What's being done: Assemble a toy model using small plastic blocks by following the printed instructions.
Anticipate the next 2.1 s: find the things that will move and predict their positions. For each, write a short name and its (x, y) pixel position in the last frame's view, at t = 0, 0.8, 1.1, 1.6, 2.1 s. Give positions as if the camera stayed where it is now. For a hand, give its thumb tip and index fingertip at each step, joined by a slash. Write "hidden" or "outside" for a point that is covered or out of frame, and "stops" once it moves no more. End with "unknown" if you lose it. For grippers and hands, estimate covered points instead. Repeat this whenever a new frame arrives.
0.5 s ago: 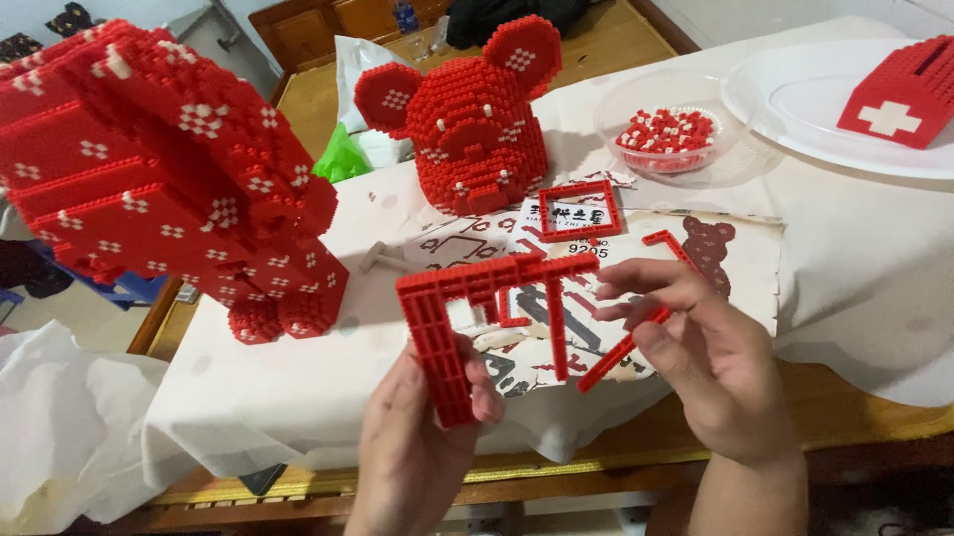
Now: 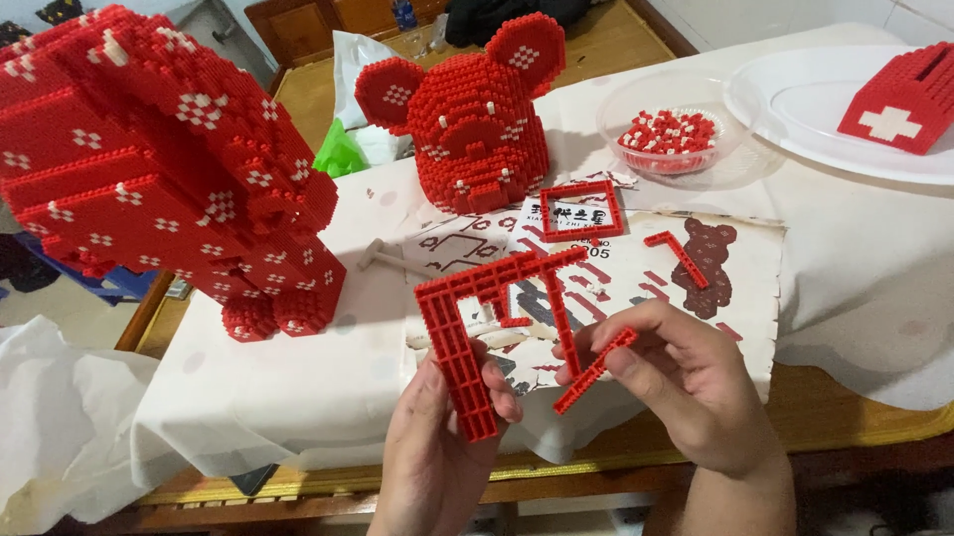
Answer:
red block frame assembly with a wide leg: (450, 313) (467, 325) (458, 321) (477, 327) (478, 329)
left hand: (437, 368)/(481, 350) (443, 374)/(489, 356) (436, 368)/(480, 350) (454, 370)/(499, 357) (458, 372)/(502, 363)
right hand: (613, 355)/(598, 352) (610, 325)/(604, 361) (589, 334)/(589, 375) (582, 340)/(584, 378) (584, 341)/(581, 374)

